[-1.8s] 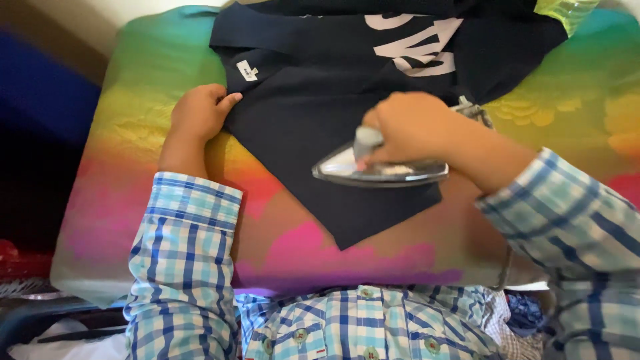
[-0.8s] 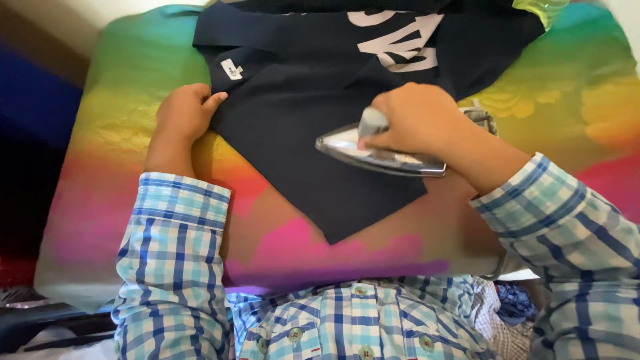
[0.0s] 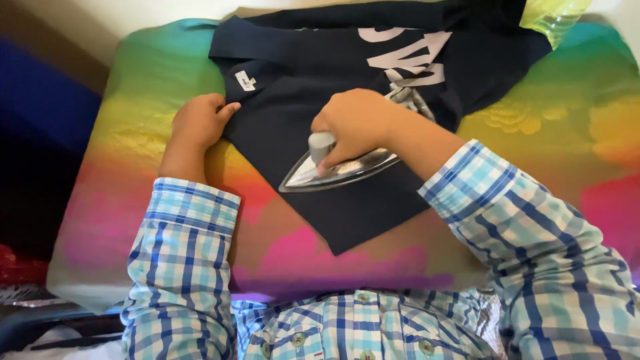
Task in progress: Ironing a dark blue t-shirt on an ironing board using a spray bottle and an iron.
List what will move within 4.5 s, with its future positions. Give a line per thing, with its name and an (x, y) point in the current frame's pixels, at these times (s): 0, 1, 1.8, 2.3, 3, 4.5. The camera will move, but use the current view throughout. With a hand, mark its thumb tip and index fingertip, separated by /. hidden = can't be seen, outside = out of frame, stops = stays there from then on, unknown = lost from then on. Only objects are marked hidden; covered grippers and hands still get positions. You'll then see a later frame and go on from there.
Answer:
silver clothes iron: (352, 156) (322, 143) (382, 132) (400, 173) (316, 152) (445, 187)
right hand: (325, 174)/(327, 145) (287, 156)/(294, 124) (350, 126)/(376, 104) (370, 189)/(382, 163) (282, 164)/(292, 137) (410, 202)/(424, 174)

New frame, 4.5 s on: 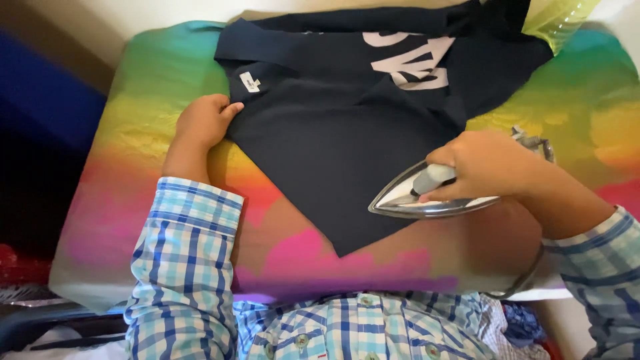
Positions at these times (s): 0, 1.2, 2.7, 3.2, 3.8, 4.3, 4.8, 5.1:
silver clothes iron: (452, 188) (366, 167) (425, 169) (379, 173) (371, 191) (432, 186) (449, 198) (527, 190)
left hand: (241, 106)/(228, 114) (237, 101)/(223, 114) (251, 116)/(222, 121) (244, 111)/(224, 118) (243, 109)/(226, 115) (244, 108)/(225, 116) (248, 110)/(228, 117) (250, 112)/(232, 117)
right hand: (418, 203)/(430, 175) (329, 170)/(347, 146) (393, 167)/(408, 142) (347, 177)/(368, 148) (340, 203)/(348, 172) (405, 201)/(418, 170) (417, 213)/(427, 184) (493, 193)/(508, 168)

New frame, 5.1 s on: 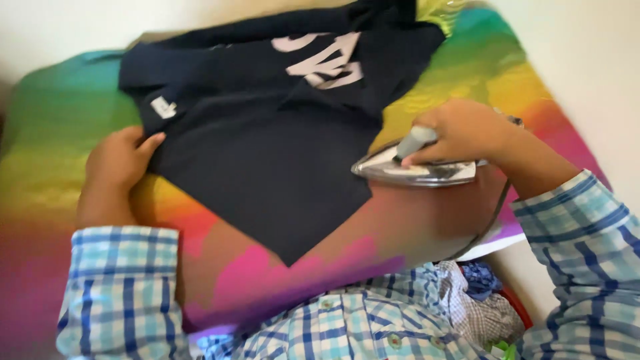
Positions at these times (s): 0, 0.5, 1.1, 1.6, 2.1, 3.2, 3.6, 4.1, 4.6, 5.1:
silver clothes iron: (430, 160) (589, 34) (578, 38) (530, 51) stops
dark blue t-shirt: (278, 115) (278, 115) (278, 115) (277, 115) (288, 113) (370, 147) (328, 108) (265, 117) (238, 95) (235, 93)
left hand: (162, 135)/(144, 145) (159, 136)/(139, 149) (141, 142)/(114, 87) (175, 144)/(185, 134) (293, 155)/(290, 135) (316, 111)/(318, 103) (162, 59)/(151, 50) (209, 139)/(200, 91) (252, 164)/(249, 150) (241, 167)/(237, 139)
right hand: (409, 168)/(418, 142) (608, 12)/(606, 24) (590, 40)/(630, 46) (370, 72)/(392, 43) (293, 165)/(275, 132) (406, 77)/(383, 94) (430, 42)/(412, 29) (378, 104)/(399, 81) (379, 45)/(393, 12) (309, 198)/(301, 173)

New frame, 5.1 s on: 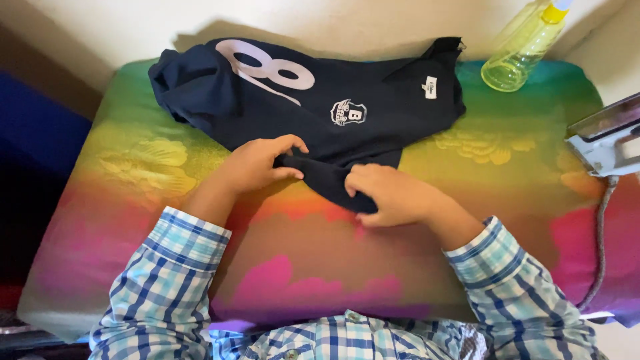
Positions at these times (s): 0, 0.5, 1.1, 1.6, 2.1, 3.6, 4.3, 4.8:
silver clothes iron: (610, 138) (610, 138) (610, 138) outside (621, 101) (343, 181) (371, 201) (392, 191)
dark blue t-shirt: (315, 112) (320, 137) stops
left hand: (301, 179)/(303, 152) (296, 189)/(308, 190) (307, 181)/(311, 142) (300, 181)/(299, 138) (300, 174)/(300, 135) (287, 162)/(293, 132) stops
right hand: (358, 224)/(357, 198) (417, 198)/(405, 199) (594, 94)/outside outside outside (327, 178)/(358, 158) (361, 207)/(373, 176) (384, 200)/(399, 172)

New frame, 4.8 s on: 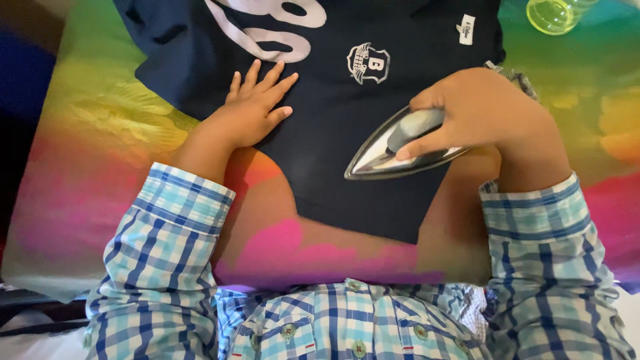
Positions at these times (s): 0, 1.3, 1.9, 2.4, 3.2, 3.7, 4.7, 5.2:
silver clothes iron: (420, 140) (442, 137) (416, 107) (366, 128) (412, 121) (464, 151) (402, 158) (366, 155)
left hand: (289, 114)/(295, 76) (289, 112)/(296, 77) (286, 111)/(293, 76) (286, 109)/(293, 76) (276, 103)/(283, 70) stops
right hand: (401, 155)/(419, 124) (430, 138)/(442, 115) (390, 80)/(427, 76) (328, 117)/(373, 100) (379, 112)/(414, 90) (445, 164)/(467, 130) (387, 165)/(401, 134) (351, 162)/(354, 128)

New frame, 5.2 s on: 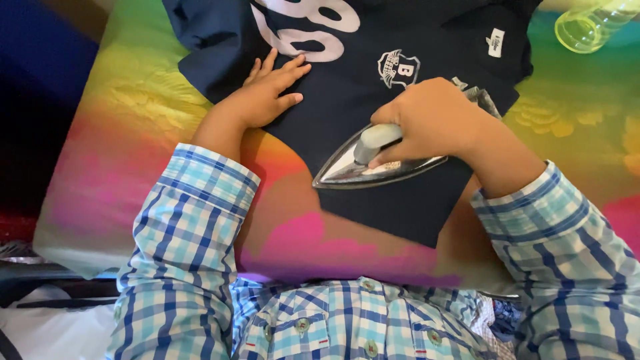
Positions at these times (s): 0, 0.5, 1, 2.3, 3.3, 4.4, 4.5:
silver clothes iron: (390, 157) (379, 164) (384, 182) (465, 198) (457, 128) (558, 139) (558, 150)
right hand: (374, 164)/(378, 131) (359, 178)/(366, 143) (361, 194)/(372, 159) (456, 215)/(462, 190) (433, 114)/(474, 102) (540, 120)/(591, 111) (536, 141)/(569, 115)

